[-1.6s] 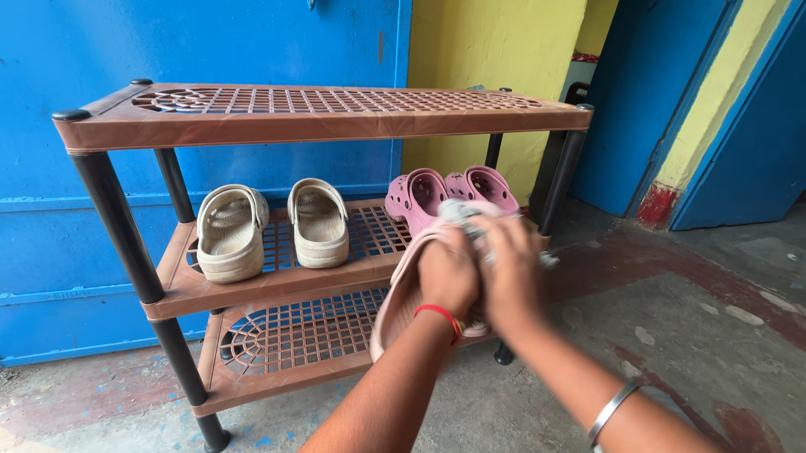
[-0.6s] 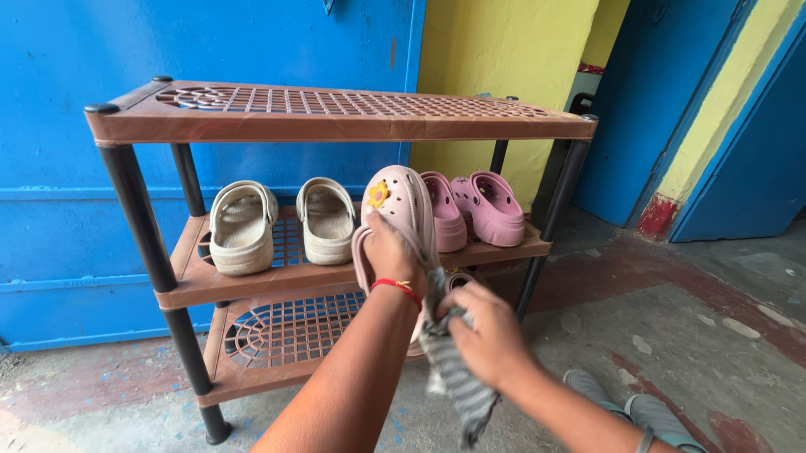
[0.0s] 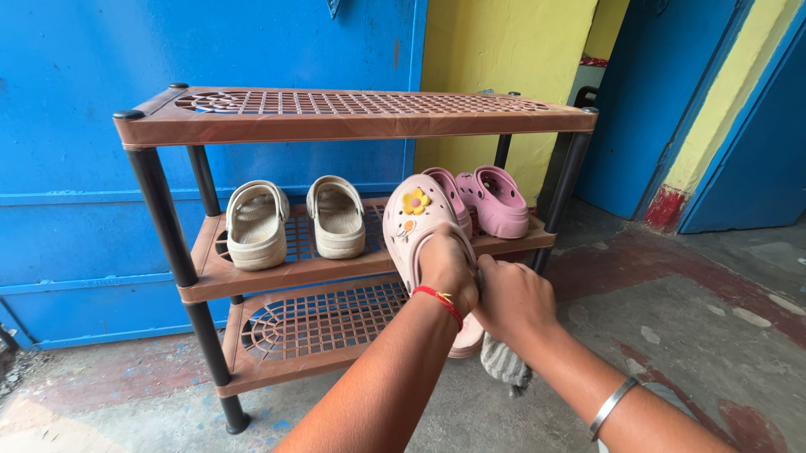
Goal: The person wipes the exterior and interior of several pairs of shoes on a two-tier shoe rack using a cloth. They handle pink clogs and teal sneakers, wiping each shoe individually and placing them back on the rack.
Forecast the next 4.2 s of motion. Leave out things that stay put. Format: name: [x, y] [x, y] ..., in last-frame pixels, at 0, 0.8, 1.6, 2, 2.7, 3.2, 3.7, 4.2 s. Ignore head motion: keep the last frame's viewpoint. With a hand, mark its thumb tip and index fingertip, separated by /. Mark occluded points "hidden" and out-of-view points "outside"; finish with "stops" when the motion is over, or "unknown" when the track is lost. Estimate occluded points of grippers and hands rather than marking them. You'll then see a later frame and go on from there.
pale pink clog with yellow flower: [428, 252] [431, 350] [434, 317] [424, 302] [417, 303] stops
grey striped cloth: [504, 359] [475, 405] [468, 347] [553, 361] outside outside outside outside
grey and teal sneaker: [657, 408] [657, 408] [657, 408] [657, 408] [657, 408] [657, 408] [691, 446] [686, 452]
left hand: [444, 222]/[458, 227] [431, 367]/[420, 379] [423, 306]/[414, 308] [463, 312]/[460, 308] [608, 380]/[589, 384] [635, 425]/[622, 426] [683, 434]/outside [667, 411]/[664, 430]
right hand: [472, 288]/[488, 274] [456, 352]/[464, 350] [462, 309]/[468, 315] [560, 361]/[539, 328] [755, 447]/[732, 441] outside/[750, 446] outside outside

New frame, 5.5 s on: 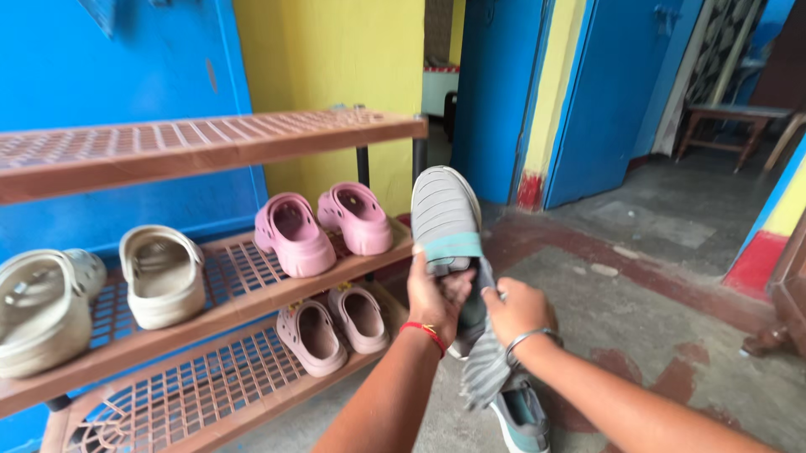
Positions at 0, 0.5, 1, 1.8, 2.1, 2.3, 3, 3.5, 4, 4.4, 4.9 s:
grey striped cloth: [489, 362] [475, 319] [391, 280] [392, 269] [429, 263] [398, 271] [465, 260] [456, 245] [455, 276] [425, 239] [487, 229]
grey and teal sneaker: [450, 252] [385, 291] [355, 311] [336, 305] [348, 294] [340, 288] [369, 275] [359, 273] [374, 261] [386, 277] [433, 295]
left hand: [417, 247]/[452, 250] [383, 263]/[404, 258] [360, 271]/[399, 273] [409, 313]/[409, 299] [410, 299]/[406, 285] [407, 304]/[415, 291] [415, 307]/[413, 290] [410, 279]/[403, 268] [414, 269]/[398, 260] [374, 262]/[381, 260] [428, 279]/[427, 280]
right hand: [485, 290]/[497, 301] [485, 249]/[488, 265] [391, 299]/[379, 285] [386, 276]/[387, 256] [418, 247]/[417, 232] [389, 258]/[382, 244] [453, 233]/[446, 218] [459, 235]/[453, 220] [461, 242]/[477, 238] [430, 255]/[440, 230] [487, 227]/[491, 210]

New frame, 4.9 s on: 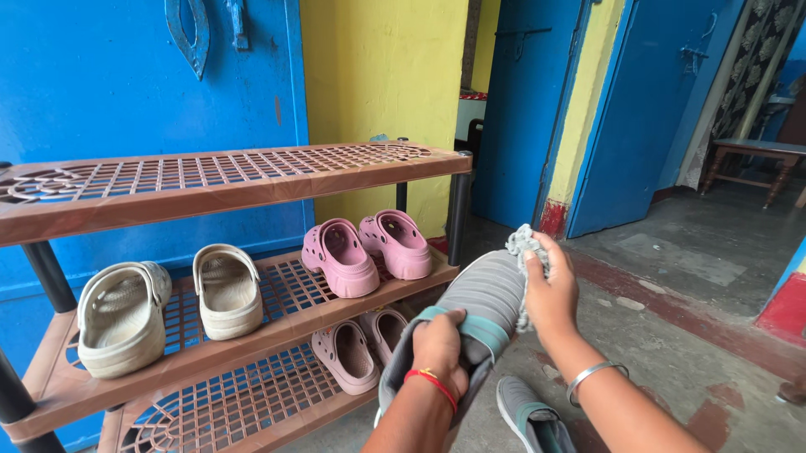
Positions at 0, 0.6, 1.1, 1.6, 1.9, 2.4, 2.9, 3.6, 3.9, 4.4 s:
grey striped cloth: [525, 258] [542, 261] [511, 264] [463, 300] [522, 300] [484, 312] [463, 346] [467, 314] [509, 302] [530, 291]
grey and teal sneaker: [466, 327] [489, 331] [441, 322] [423, 313] [431, 335] [426, 347] [412, 339] [396, 334] [430, 338] [432, 333]
left hand: [460, 309]/[457, 308] [478, 321]/[485, 321] [472, 301]/[468, 299] [433, 282]/[444, 291] [477, 304]/[472, 312] [474, 304]/[483, 319] [433, 311]/[424, 308] [421, 308]/[417, 301] [456, 320]/[448, 309] [445, 301]/[440, 295]
right hand: [525, 256]/[529, 237] [537, 253]/[532, 240] [515, 277]/[506, 254] [480, 324]/[461, 297] [524, 286]/[514, 263] [486, 290]/[474, 268] [473, 358]/[457, 329] [472, 319]/[469, 294] [517, 289]/[512, 277] [540, 281]/[530, 268]

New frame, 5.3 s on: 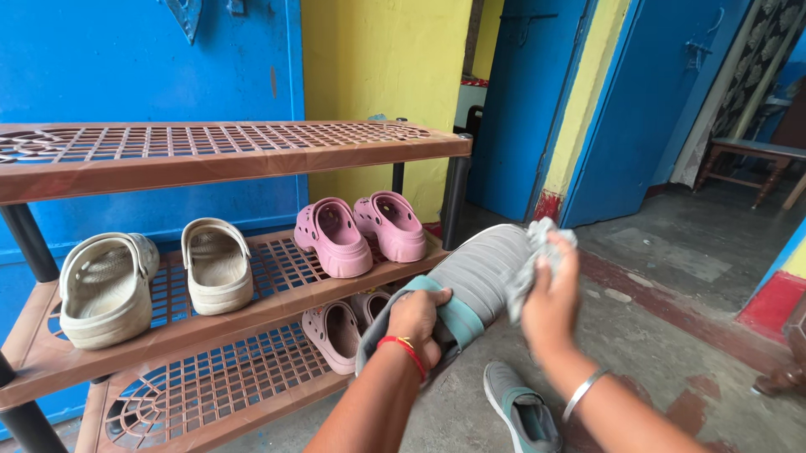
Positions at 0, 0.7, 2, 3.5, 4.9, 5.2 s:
grey striped cloth: [534, 262] [533, 290] [463, 296] [464, 310] [534, 255] [490, 312]
grey and teal sneaker: [451, 302] [470, 316] [418, 290] [424, 305] [498, 345] [461, 340]
left hand: [446, 291]/[441, 293] [494, 322]/[485, 312] [389, 262]/[409, 254] [434, 296]/[425, 278] [491, 320]/[489, 294] [446, 303]/[433, 281]
right hand: [539, 262]/[543, 239] [523, 279]/[505, 271] [446, 315]/[463, 286] [474, 321]/[458, 307] [524, 259]/[522, 244] [484, 315]/[475, 308]

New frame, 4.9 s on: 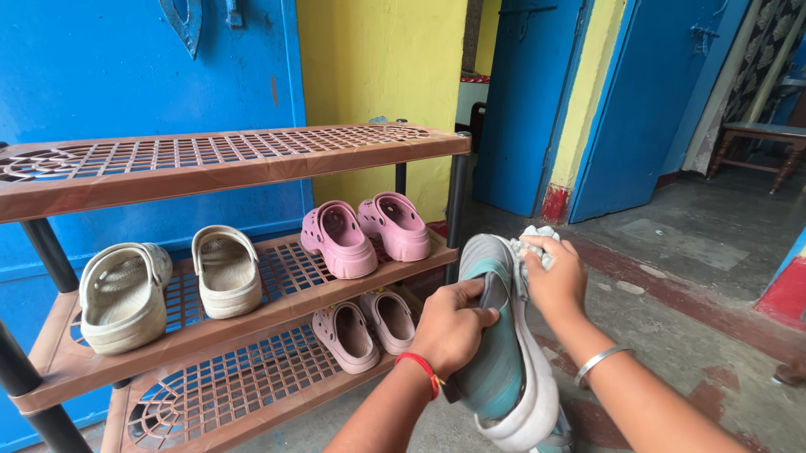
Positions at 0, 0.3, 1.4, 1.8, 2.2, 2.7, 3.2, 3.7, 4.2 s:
grey striped cloth: [535, 248] [492, 305] [564, 238] [493, 307] [545, 242] [486, 359] [532, 257] [510, 263] [491, 290]
grey and teal sneaker: [499, 337] [463, 333] [511, 319] [462, 329] [498, 358] [422, 334] [488, 349] [478, 363] [463, 352]
left hand: [492, 313]/[490, 288] [447, 297]/[435, 276] [524, 302]/[493, 306] [439, 259]/[431, 282] [508, 275]/[482, 295] [376, 246]/[374, 272] [473, 264]/[468, 295] [472, 258]/[472, 296] [459, 248]/[460, 276]
right hand: [525, 252]/[523, 237] [486, 308]/[477, 301] [547, 243]/[550, 234] [497, 331]/[477, 302] [538, 261]/[537, 236] [481, 376]/[476, 345] [524, 267]/[528, 249] [512, 276]/[506, 254] [487, 296]/[486, 277]

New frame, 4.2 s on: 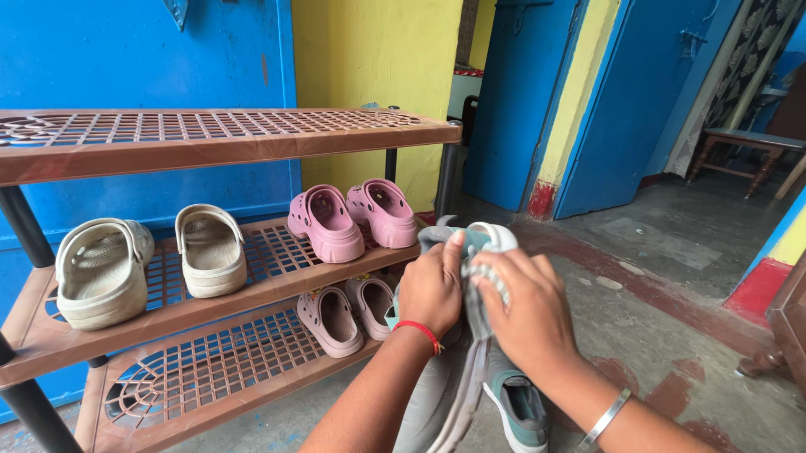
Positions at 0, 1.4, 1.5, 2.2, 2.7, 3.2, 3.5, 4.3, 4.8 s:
grey striped cloth: [485, 279] [502, 297] [447, 310] [467, 297] [495, 291] [509, 260] [518, 235] [430, 285] [471, 273]
grey and teal sneaker: [456, 340] [446, 345] [437, 332] [443, 333] [467, 339] [485, 328] [444, 317] [422, 286] [453, 307]
left hand: [455, 237]/[454, 265] [426, 250]/[429, 275] [402, 241]/[412, 264] [400, 234]/[415, 262] [445, 244]/[445, 258] [493, 292]/[459, 295] [429, 270]/[411, 285] [392, 261]/[401, 268] [437, 255]/[468, 271]
right hand: [481, 285]/[480, 267] [456, 312]/[452, 289] [443, 326]/[442, 304] [466, 305]/[465, 286] [469, 335]/[480, 272] [501, 275]/[514, 255] [509, 255]/[527, 229] [440, 308]/[436, 280] [470, 288]/[465, 267]

